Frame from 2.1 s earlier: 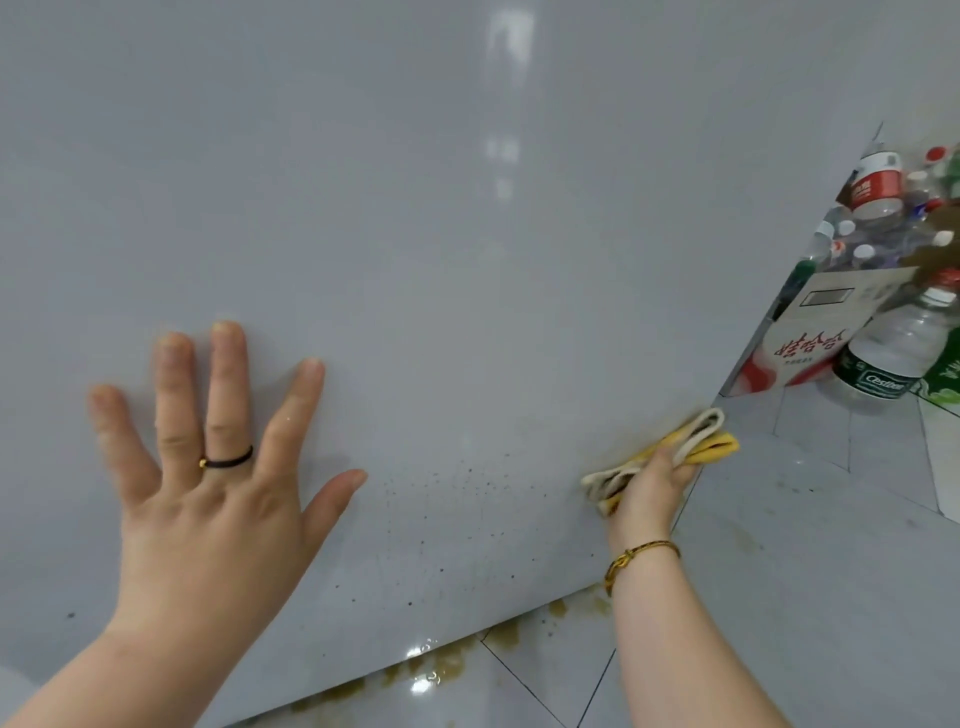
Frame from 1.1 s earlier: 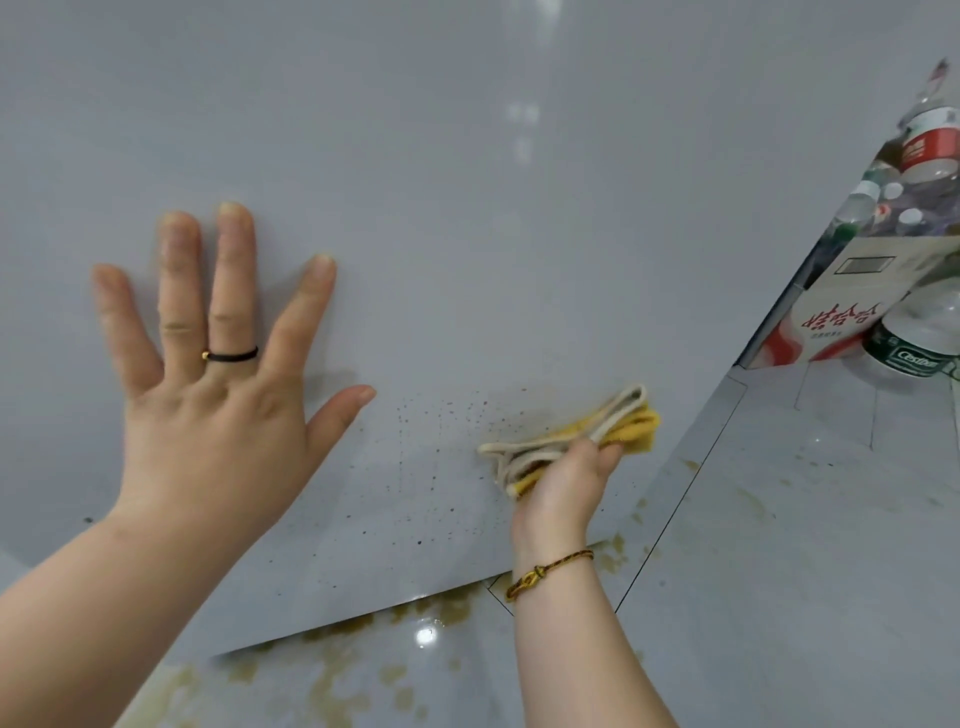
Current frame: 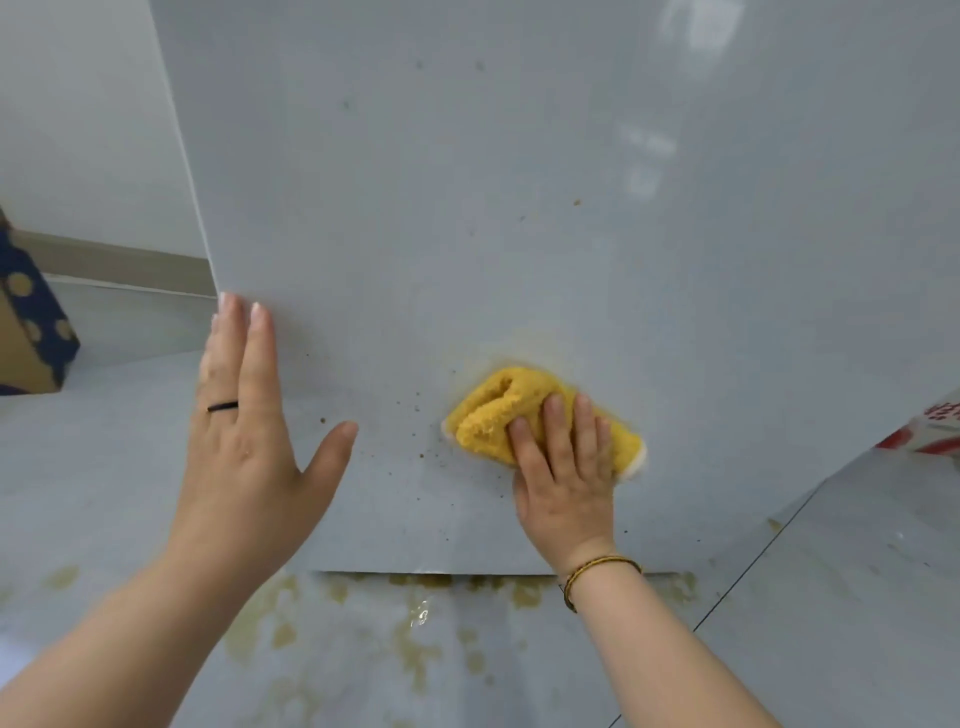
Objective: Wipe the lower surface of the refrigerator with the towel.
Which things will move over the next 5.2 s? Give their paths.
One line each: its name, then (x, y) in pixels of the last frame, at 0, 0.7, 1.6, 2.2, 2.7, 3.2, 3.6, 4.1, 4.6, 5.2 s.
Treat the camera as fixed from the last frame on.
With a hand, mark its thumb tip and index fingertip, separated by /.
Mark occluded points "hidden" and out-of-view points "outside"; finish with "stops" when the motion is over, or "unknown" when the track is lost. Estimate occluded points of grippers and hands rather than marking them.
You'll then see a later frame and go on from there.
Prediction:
yellow towel with white trim: (537, 419) (503, 396) (380, 472) (323, 411) (407, 464) (461, 552) (501, 526) (509, 523) (553, 531) (631, 528)
left hand: (353, 413)/(260, 295) (331, 415)/(226, 310) (208, 394)/(177, 282) (177, 362)/(174, 275) (332, 469)/(331, 395) (346, 501)/(347, 421) (355, 503)/(356, 415) (366, 504)/(347, 413) (503, 539)/(530, 541) (445, 523)/(466, 463)
right hand: (528, 448)/(522, 407) (507, 389)/(467, 349) (373, 476)/(316, 454) (312, 421)/(264, 378) (409, 464)/(361, 436) (457, 555)/(424, 534) (508, 552)/(538, 505) (502, 504)/(557, 506) (573, 507)/(586, 514) (641, 519)/(667, 519)

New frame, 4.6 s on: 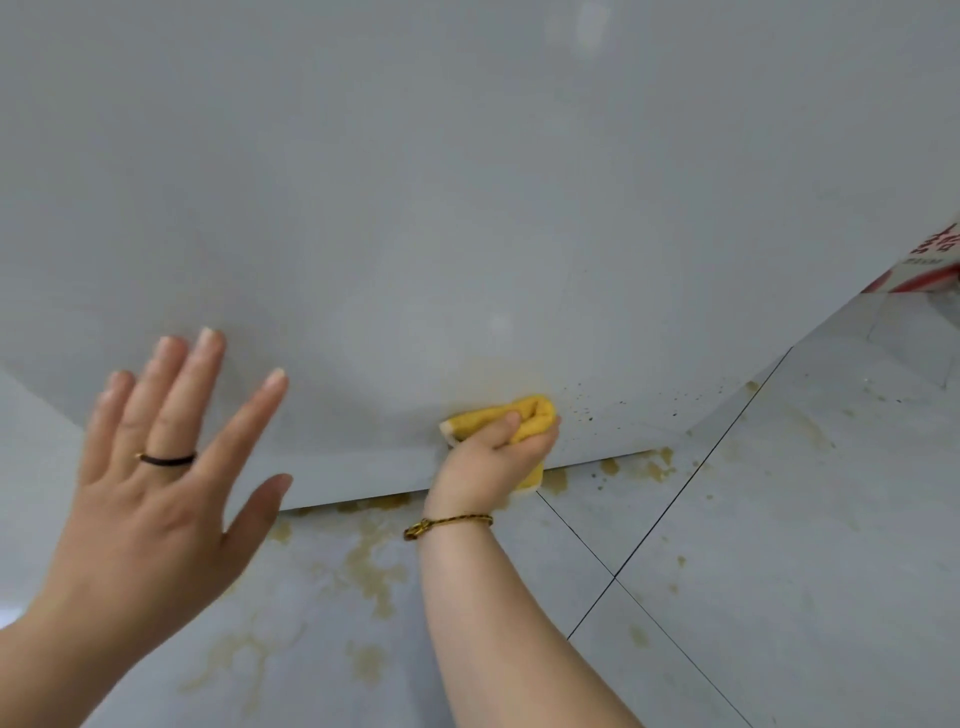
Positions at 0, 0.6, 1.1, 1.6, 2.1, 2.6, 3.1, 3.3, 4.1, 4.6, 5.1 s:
yellow towel with white trim: (506, 431) (599, 413) (655, 409) (678, 423) (528, 465) (390, 437) (825, 30) hidden hidden outside (353, 202)
left hand: (452, 448)/(486, 445) (346, 446)/(358, 364) unknown
right hand: (524, 401)/(545, 405) (610, 402)/(641, 397) (668, 395)/(686, 392) (706, 417)/(708, 409) (570, 418)/(564, 400) (515, 315)/(456, 370) unknown

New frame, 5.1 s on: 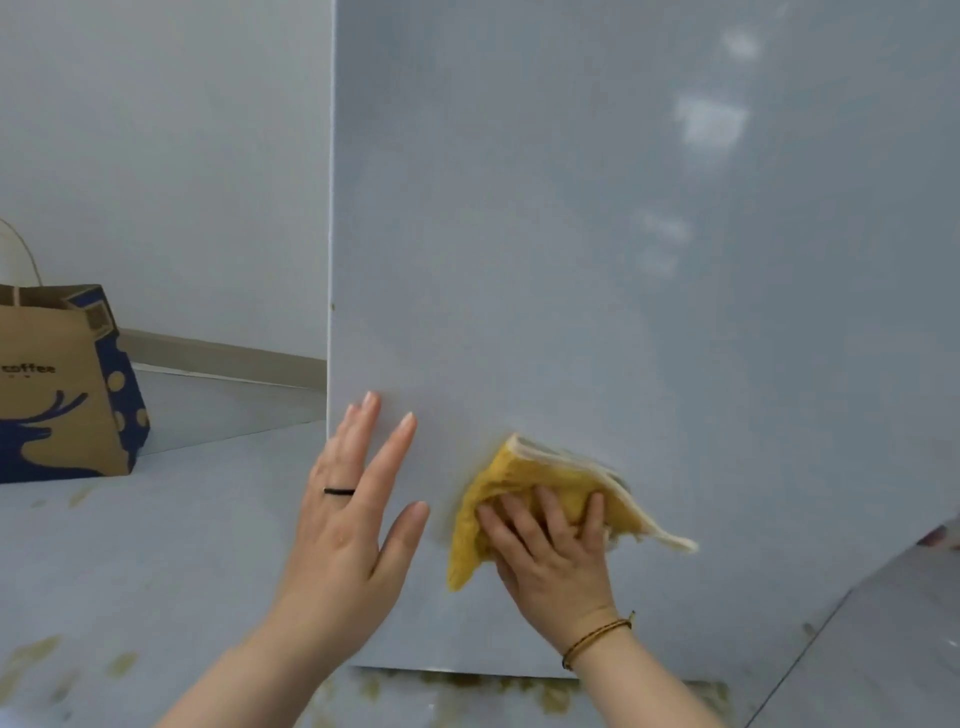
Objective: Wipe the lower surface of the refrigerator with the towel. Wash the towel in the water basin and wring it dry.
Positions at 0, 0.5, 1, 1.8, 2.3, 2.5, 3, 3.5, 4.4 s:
yellow towel with white trim: (543, 503) (721, 466) (595, 570) (550, 662) (576, 537) (509, 429) (371, 451) (305, 594) hidden
left hand: (426, 491)/(423, 412) (454, 585)/(452, 513) (447, 608)/(441, 534) (435, 617)/(419, 537) (349, 557)/(312, 478) (334, 559)/(317, 492) (262, 561)/(264, 488) (259, 557)/(269, 486) unknown
right hand: (500, 531)/(476, 490) (654, 471)/(733, 427) (561, 582)/(574, 551) (566, 639)/(553, 643) (481, 575)/(545, 509) (443, 481)/(442, 422) (346, 495)/(313, 455) (311, 577)/(266, 585) unknown

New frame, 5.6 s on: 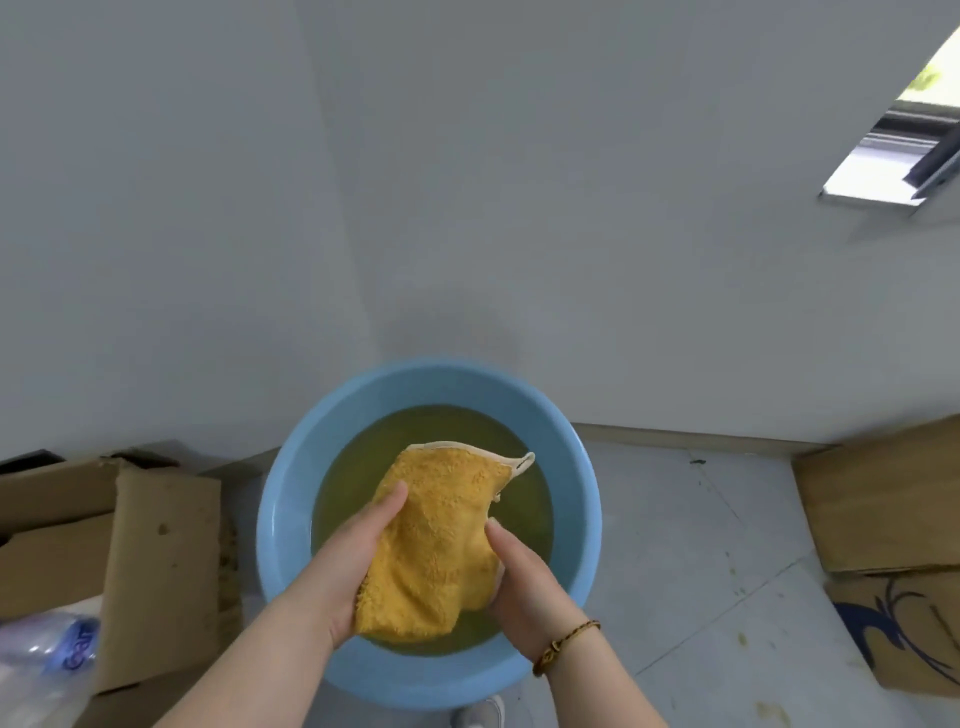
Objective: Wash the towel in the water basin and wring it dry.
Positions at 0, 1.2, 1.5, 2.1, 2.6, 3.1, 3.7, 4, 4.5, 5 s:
yellow towel with white trim: (435, 537) (402, 496) (407, 456) (401, 520) (400, 518) (418, 459) (414, 518) (427, 510) (426, 488) (410, 486)
left hand: (412, 471)/(431, 492) (384, 445)/(379, 466) (397, 433)/(417, 454) (390, 482)/(368, 493) (388, 468)/(389, 496) (392, 411)/(421, 427) (440, 501)/(453, 481) (425, 522)/(435, 471) (432, 496)/(400, 454) (408, 457)/(408, 437)
right hand: (471, 510)/(446, 521) (418, 478)/(418, 478) (416, 443)/(410, 463) (422, 499)/(431, 503) (418, 492)/(414, 491) (385, 504)/(447, 436) (434, 482)/(434, 468) (432, 504)/(433, 486) (458, 488)/(458, 482) (398, 497)/(402, 499)

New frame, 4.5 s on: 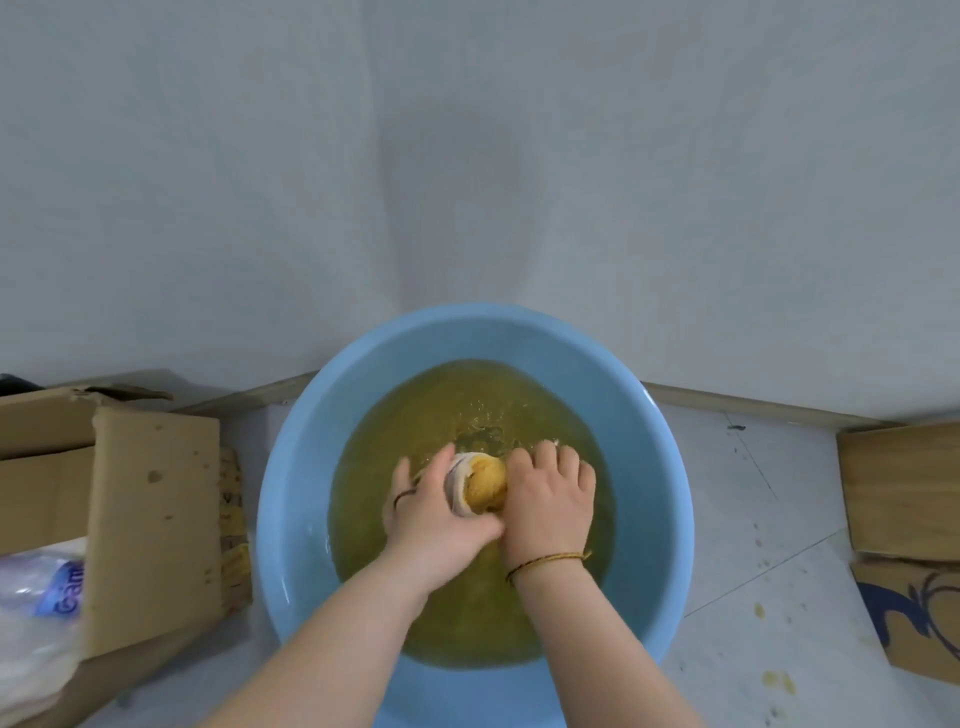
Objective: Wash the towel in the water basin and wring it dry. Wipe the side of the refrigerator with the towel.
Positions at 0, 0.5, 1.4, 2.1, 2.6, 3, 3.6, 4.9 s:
yellow towel with white trim: (478, 483) (465, 490) (473, 522) (460, 477) (479, 470) (762, 564) hidden hidden
left hand: (490, 501)/(445, 434) (461, 448)/(467, 427) (476, 446)/(495, 494) (474, 412)/(467, 434) (447, 382)/(457, 406) (680, 454)/(701, 477) unknown
right hand: (518, 484)/(518, 475) (445, 498)/(453, 508) (521, 505)/(513, 511) (435, 522)/(449, 514) (464, 499)/(517, 426) (848, 628)/(816, 563) unknown

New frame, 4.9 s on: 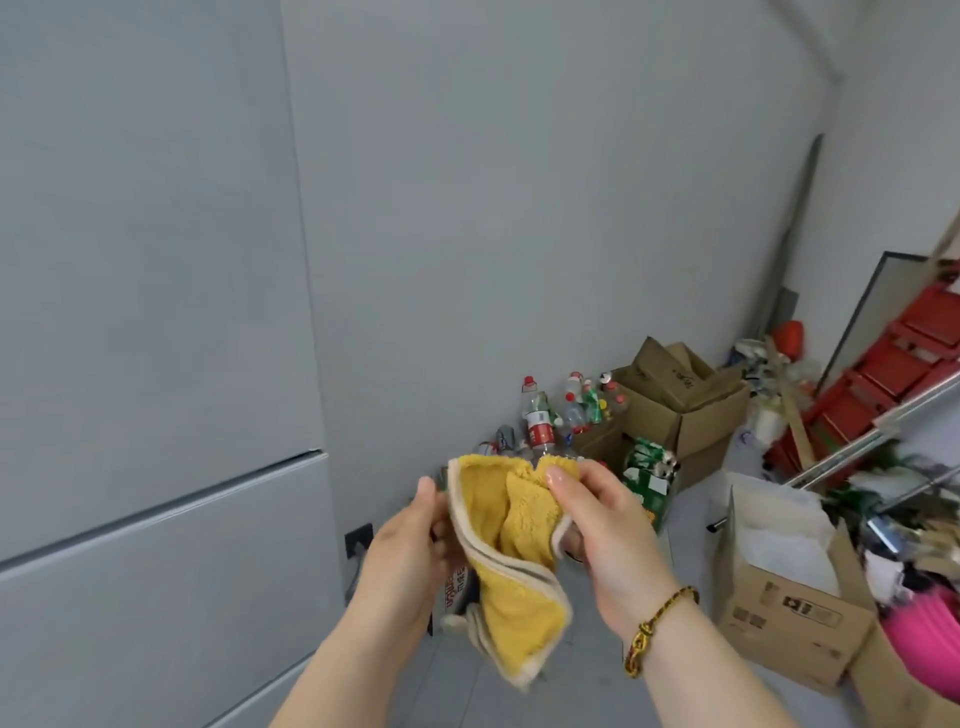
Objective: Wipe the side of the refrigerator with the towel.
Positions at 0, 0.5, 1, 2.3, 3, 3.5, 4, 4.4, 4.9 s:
yellow towel with white trim: (510, 555) (543, 417) (438, 339) (371, 247) (306, 111) outside outside outside (306, 124)
left hand: (436, 471)/(489, 510) (543, 398)/(533, 389) (421, 313)/(420, 328) (442, 235)/(391, 222) (361, 118)/(270, 86) unknown
right hand: (536, 466)/(534, 480) (529, 369)/(543, 377) (438, 323)/(436, 323) (359, 227)/(355, 197) (303, 98)/(272, 15) outside outside outside (303, 125)/(264, 40)

